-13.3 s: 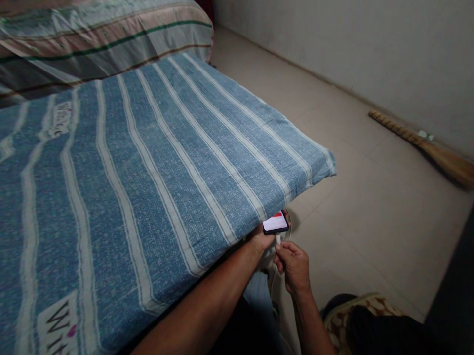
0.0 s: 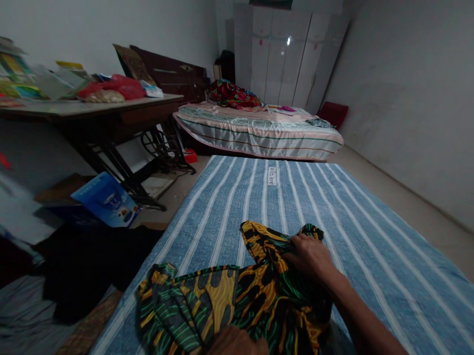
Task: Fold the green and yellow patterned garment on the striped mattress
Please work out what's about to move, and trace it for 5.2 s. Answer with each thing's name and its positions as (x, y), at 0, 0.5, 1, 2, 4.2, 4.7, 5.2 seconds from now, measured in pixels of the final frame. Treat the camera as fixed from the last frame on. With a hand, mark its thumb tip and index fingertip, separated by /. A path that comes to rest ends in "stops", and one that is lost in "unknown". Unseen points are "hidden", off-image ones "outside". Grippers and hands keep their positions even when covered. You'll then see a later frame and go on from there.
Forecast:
green and yellow patterned garment: (248, 294) (263, 291) (259, 289) (251, 287) (237, 297) (246, 256) (252, 227)
right hand: (290, 251)/(293, 249) (377, 243)/(368, 245) unknown

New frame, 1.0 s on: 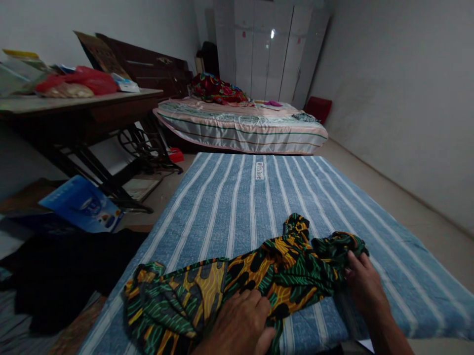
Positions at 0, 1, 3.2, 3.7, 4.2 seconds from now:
green and yellow patterned garment: (248, 279) (241, 278) (226, 288) (234, 249) (240, 222)
left hand: (265, 339)/(268, 322) (296, 282)/(295, 285) unknown

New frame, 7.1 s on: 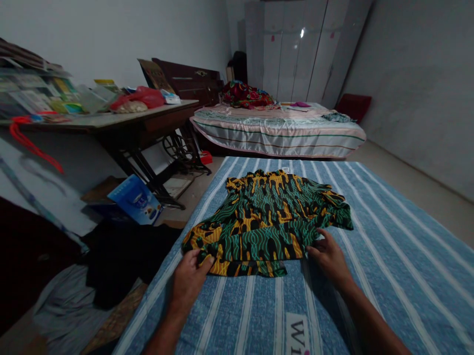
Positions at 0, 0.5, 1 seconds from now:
right hand: (305, 247)/(313, 231) (309, 246)/(304, 243) (345, 264)/(337, 253)

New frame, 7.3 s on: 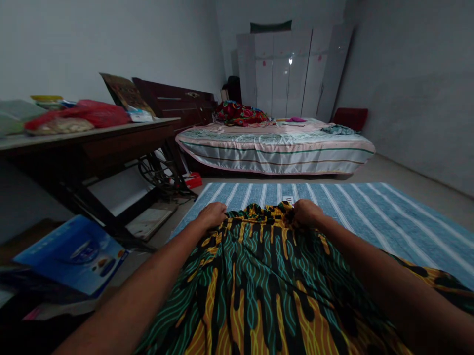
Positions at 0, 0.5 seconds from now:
green and yellow patterned garment: (268, 291) (281, 289)
left hand: (223, 217)/(225, 219) (238, 189)/(236, 188)
right hand: (298, 218)/(296, 215) (310, 185)/(311, 181)

